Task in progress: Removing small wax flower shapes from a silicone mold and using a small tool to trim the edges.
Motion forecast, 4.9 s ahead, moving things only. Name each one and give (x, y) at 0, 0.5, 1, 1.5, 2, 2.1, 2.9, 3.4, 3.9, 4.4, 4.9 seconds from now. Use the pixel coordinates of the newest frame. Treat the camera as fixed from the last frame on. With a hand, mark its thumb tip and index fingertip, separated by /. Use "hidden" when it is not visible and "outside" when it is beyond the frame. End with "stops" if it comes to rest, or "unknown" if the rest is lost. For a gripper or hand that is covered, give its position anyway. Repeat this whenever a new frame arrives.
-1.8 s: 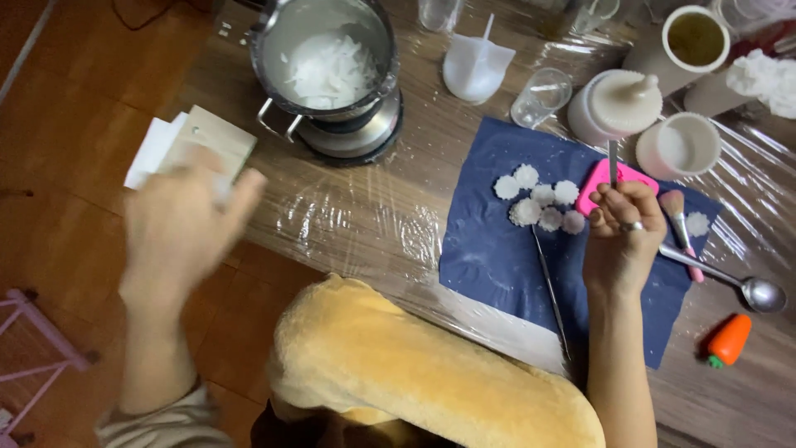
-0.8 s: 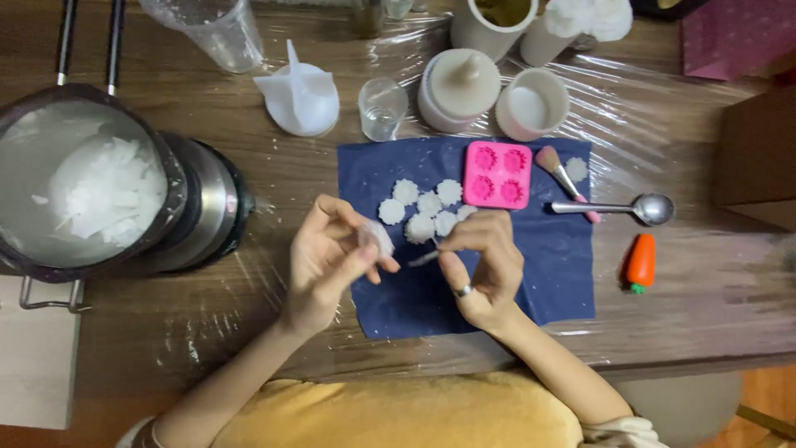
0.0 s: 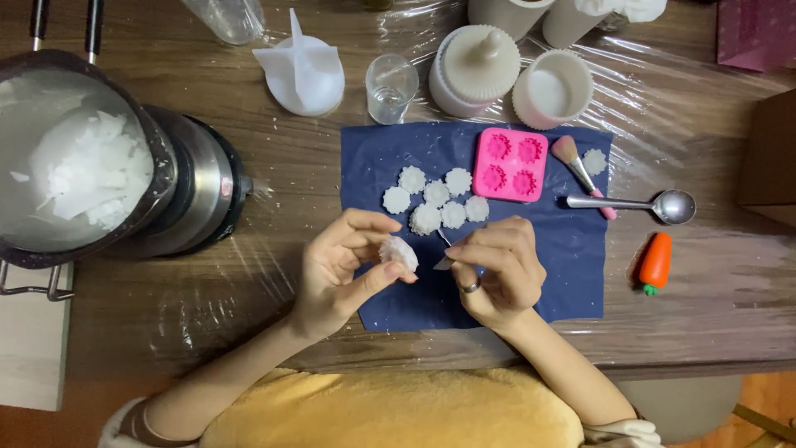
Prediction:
white wax flower: (398, 254) (405, 271) (409, 275) (411, 276) (412, 280) (412, 280) (418, 289) (419, 286) (412, 269) stops
small metal blade: (446, 261) (460, 254) (460, 251) (460, 250) (459, 251) (459, 253) (455, 256) (452, 254) (442, 260) stops
left hand: (400, 268)/(398, 232) (417, 282)/(414, 265) (420, 283)/(416, 271) (422, 284)/(421, 270) (422, 285)/(425, 273) (421, 286)/(423, 275) (425, 292)/(429, 286) (429, 291)/(432, 287) (408, 266)/(419, 282) (407, 265)/(426, 250) (409, 266)/(425, 252)
right hand: (455, 255)/(450, 253) (464, 250)/(447, 263) (458, 256)/(446, 268) (454, 256)/(443, 268) (454, 259)/(445, 270) (451, 259)/(442, 269) (458, 266)/(444, 280) (459, 262)/(439, 279) (444, 257)/(442, 255) (438, 255)/(433, 254) (438, 257)/(435, 256)

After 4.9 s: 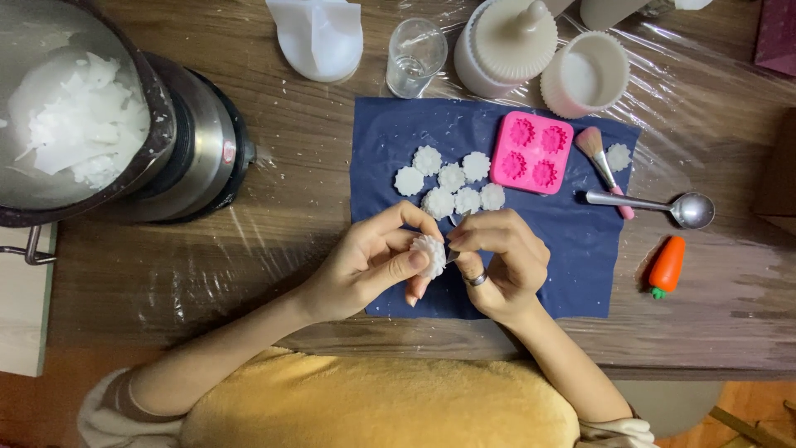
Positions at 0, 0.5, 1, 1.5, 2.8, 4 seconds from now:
right hand: (457, 246)/(453, 244) (453, 247)/(446, 250) (461, 241)/(445, 259) (452, 248)/(439, 265) (451, 249)/(446, 250) (442, 258)/(436, 264)

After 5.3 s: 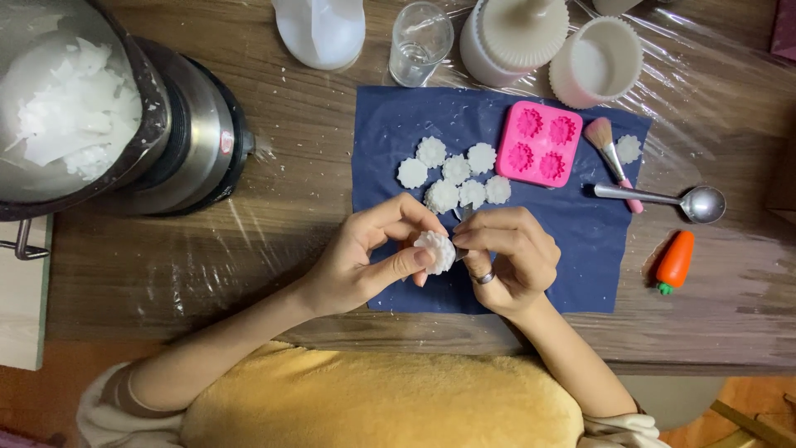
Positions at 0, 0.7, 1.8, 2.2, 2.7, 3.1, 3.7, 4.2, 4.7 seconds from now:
small metal blade: (460, 249) (459, 243) (454, 229) (450, 233) (460, 243) (469, 240) stops
left hand: (432, 253)/(447, 236) (433, 252)/(448, 234) (432, 253)/(446, 235) (432, 251)/(444, 233) (439, 259)/(439, 245) (441, 263)/(438, 251) (441, 266)/(441, 254) stops
right hand: (467, 241)/(455, 241) (465, 240)/(448, 248) (464, 236)/(447, 262) (456, 246)/(445, 253) (455, 255)/(461, 256) (467, 250)/(467, 261) (463, 251)/(464, 260) (465, 257)/(463, 262) (468, 258)/(462, 263)

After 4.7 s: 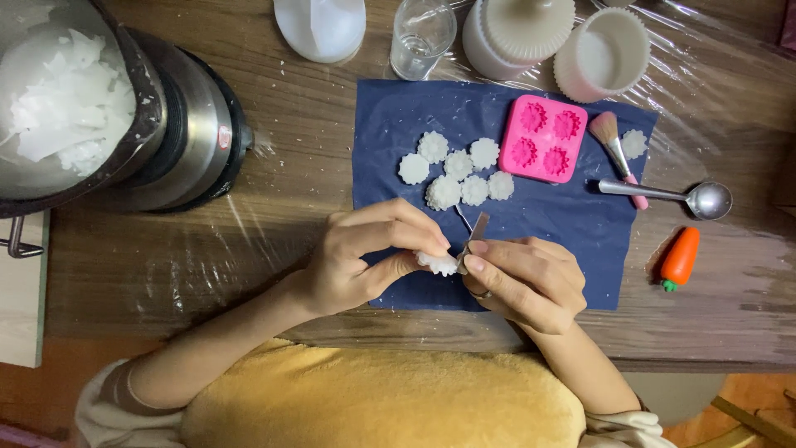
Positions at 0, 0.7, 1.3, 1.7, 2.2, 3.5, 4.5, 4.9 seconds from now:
left hand: (442, 259)/(449, 253) (435, 255)/(451, 253) (436, 265)/(448, 261) (442, 263)/(453, 261) (444, 266)/(444, 272) (445, 261)/(455, 257) stops

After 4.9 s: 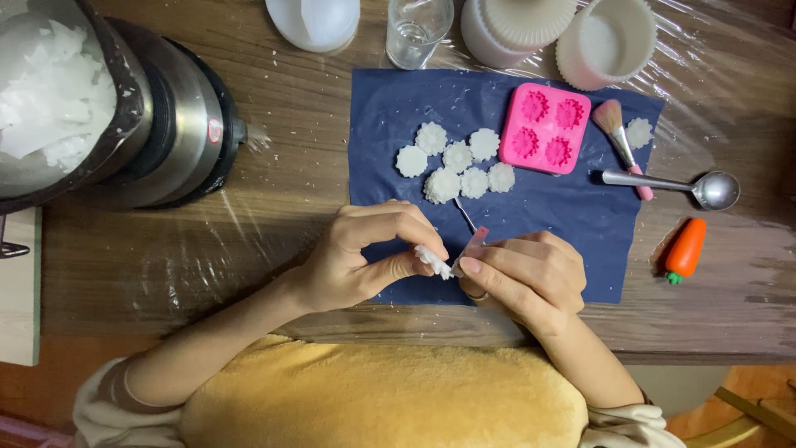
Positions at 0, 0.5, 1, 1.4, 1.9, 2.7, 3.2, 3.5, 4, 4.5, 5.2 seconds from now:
white wax flower: (433, 261) (435, 268) (437, 271) (436, 268) (438, 277) (429, 248) (434, 255) (434, 257) (434, 260) (433, 261) (432, 248)
small metal blade: (471, 249) (470, 246) (467, 245) (466, 241) (459, 244) (463, 227) (458, 241) (457, 241) (455, 241) (456, 239) (464, 239)
left hand: (443, 262)/(455, 255) (447, 268)/(457, 268) (445, 271)/(448, 274) (441, 268)/(442, 268) (448, 278)/(438, 283) (429, 246)/(430, 265) (437, 246)/(426, 275) (435, 248)/(426, 276) (442, 252)/(426, 280) (440, 255)/(428, 281) (437, 248)/(430, 260)
right hand: (473, 259)/(466, 260) (478, 271)/(467, 259) (479, 271)/(463, 262) (471, 262)/(458, 259) (472, 259)/(455, 265) (474, 229)/(468, 231) (458, 242)/(454, 240) (459, 242)/(452, 240) (457, 244)/(450, 251) (464, 232)/(448, 256) (457, 258)/(459, 249)

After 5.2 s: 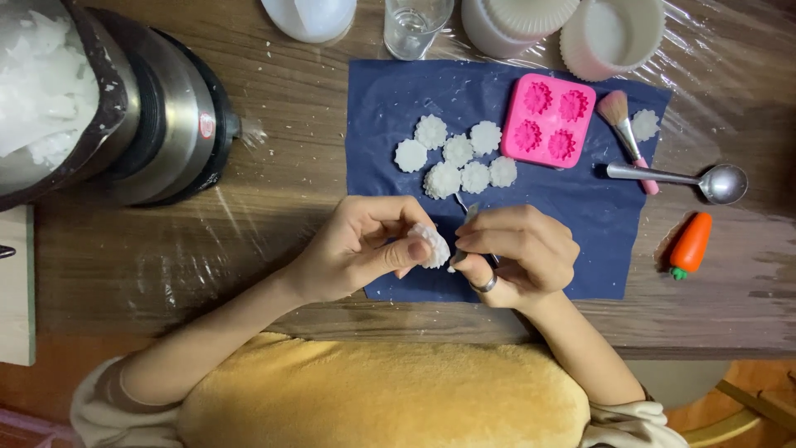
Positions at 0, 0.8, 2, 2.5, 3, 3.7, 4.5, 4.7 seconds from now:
white wax flower: (430, 246) (431, 259) (433, 253) (434, 253) (436, 262) (435, 272) (436, 278) (437, 279)
small metal blade: (464, 236) (469, 222) (481, 244) (480, 245) (480, 239) (480, 243) (471, 242) (468, 241)
left hand: (436, 246)/(428, 259) (437, 262)/(448, 263) (437, 261)/(450, 250) (439, 260)/(452, 248) (443, 266)/(452, 263) (442, 275)/(439, 285) (446, 283)/(445, 286) (445, 283)/(444, 285)
right hand: (457, 256)/(458, 246) (466, 235)/(462, 237) (486, 247)/(475, 251) (482, 247)/(468, 252) (483, 247)/(464, 256) (486, 248)/(471, 268) (480, 251)/(461, 271) (477, 252)/(458, 271)

